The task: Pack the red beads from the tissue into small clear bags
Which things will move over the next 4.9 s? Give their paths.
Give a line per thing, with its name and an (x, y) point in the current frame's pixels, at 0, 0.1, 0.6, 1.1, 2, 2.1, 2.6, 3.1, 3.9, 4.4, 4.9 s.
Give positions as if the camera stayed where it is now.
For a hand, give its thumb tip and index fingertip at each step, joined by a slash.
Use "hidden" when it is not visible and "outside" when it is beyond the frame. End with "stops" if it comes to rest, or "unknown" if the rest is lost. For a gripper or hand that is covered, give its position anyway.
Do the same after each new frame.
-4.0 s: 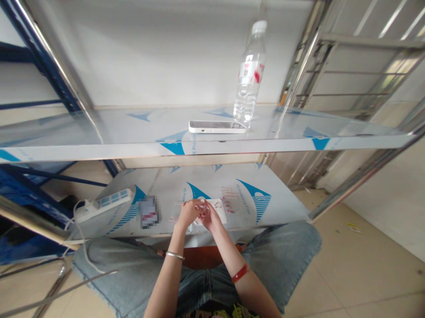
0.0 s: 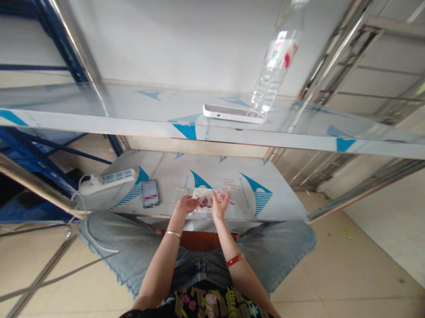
small clear zip bag: (220, 196) (220, 196) (214, 200) (199, 203) (195, 196) (195, 196) (199, 188) (205, 193) (195, 188) (202, 193) (201, 194)
left hand: (191, 198)/(194, 196) (191, 198)/(194, 196) (192, 193)/(198, 196) (201, 188)/(202, 192) (195, 185)/(195, 185) (195, 185)/(194, 187) (196, 185)/(196, 191) (205, 193)/(203, 196) (189, 180)/(190, 183) (201, 187)/(198, 195) (201, 189)/(197, 196)
right hand: (214, 191)/(227, 190) (215, 191)/(227, 190) (216, 194)/(218, 194) (202, 193)/(196, 195) (197, 199)/(196, 201) (196, 199)/(195, 203) (206, 191)/(206, 200) (212, 189)/(212, 197) (199, 197)/(203, 204) (206, 192)/(209, 201) (204, 192)/(209, 201)

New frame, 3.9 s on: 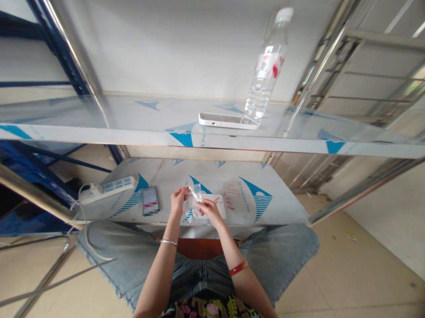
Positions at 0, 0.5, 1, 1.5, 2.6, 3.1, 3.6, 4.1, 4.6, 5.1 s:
small clear zip bag: (194, 194) (201, 199) (200, 200) (201, 202) (202, 201) (202, 201) (208, 193) (196, 203) (184, 206) hidden
left hand: (188, 186)/(189, 189) (200, 193)/(198, 201) (200, 194)/(196, 202) (203, 195)/(200, 202) (205, 196)/(202, 203) (204, 196)/(201, 204) (202, 197)/(200, 203) (198, 196)/(196, 201) (189, 200)/(187, 197) unknown
right hand: (198, 203)/(203, 210) (205, 197)/(208, 206) (203, 198)/(209, 207) (204, 198)/(202, 202) (204, 200)/(202, 203) (203, 201)/(203, 205) (201, 201)/(203, 206) (201, 200)/(204, 203) (197, 203)/(199, 199) (187, 212)/(186, 205)

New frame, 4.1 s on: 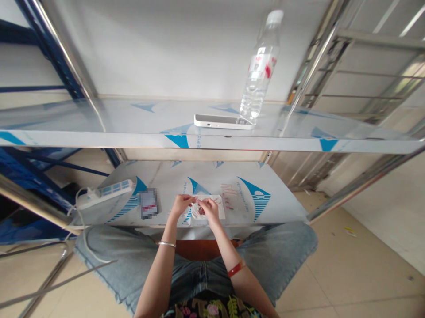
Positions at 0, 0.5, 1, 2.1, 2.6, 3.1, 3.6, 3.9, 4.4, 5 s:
small clear zip bag: (195, 204) (183, 207) hidden hidden hidden hidden hidden hidden hidden hidden
small clear zip bag: hidden hidden hidden hidden (231, 204) (222, 204) (213, 200) (200, 206) (196, 207) (196, 207)
left hand: (197, 197)/(195, 202) (187, 201)/(186, 199) unknown
right hand: (200, 201)/(203, 204) (196, 204)/(198, 200) (187, 214)/(185, 207) (211, 206)/(212, 199) (231, 209)/(229, 206) (225, 202)/(224, 200) (213, 200)/(218, 192) (203, 203)/(201, 200) (198, 208)/(199, 209) (197, 207)/(197, 210)

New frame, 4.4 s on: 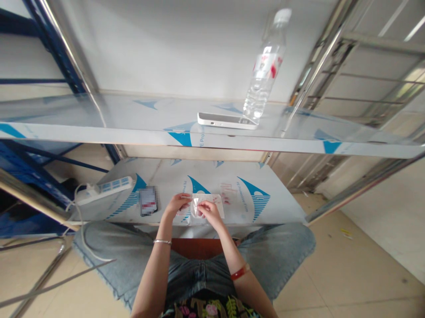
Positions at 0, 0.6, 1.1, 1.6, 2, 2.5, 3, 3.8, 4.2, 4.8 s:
left hand: (193, 199)/(191, 197) (197, 200)/(197, 199) (200, 202)/(202, 204) (200, 204)/(203, 204) (200, 204)/(203, 206) (200, 201)/(201, 206) (202, 198)/(203, 201) (198, 196)/(199, 198) (196, 201)/(202, 201) (199, 204)/(202, 196)
right hand: (198, 207)/(198, 208) (197, 206)/(197, 208) (202, 203)/(199, 203) (202, 203)/(199, 205) (202, 203)/(199, 205) (203, 199)/(201, 206) (205, 199)/(205, 205) (202, 202)/(202, 208) (204, 201)/(202, 208) (207, 197)/(205, 203)

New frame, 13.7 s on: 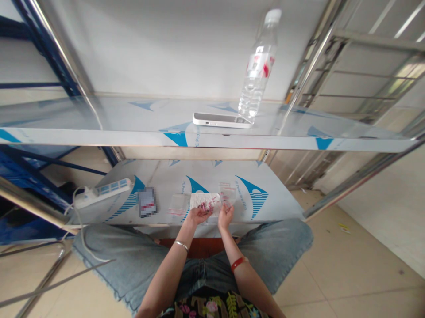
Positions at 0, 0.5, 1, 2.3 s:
small clear zip bag: (226, 200) (227, 199) (227, 199) (202, 205)
right hand: (225, 204)/(228, 202) (225, 204)/(228, 202) (225, 204)/(227, 202) (202, 203)/(201, 204)

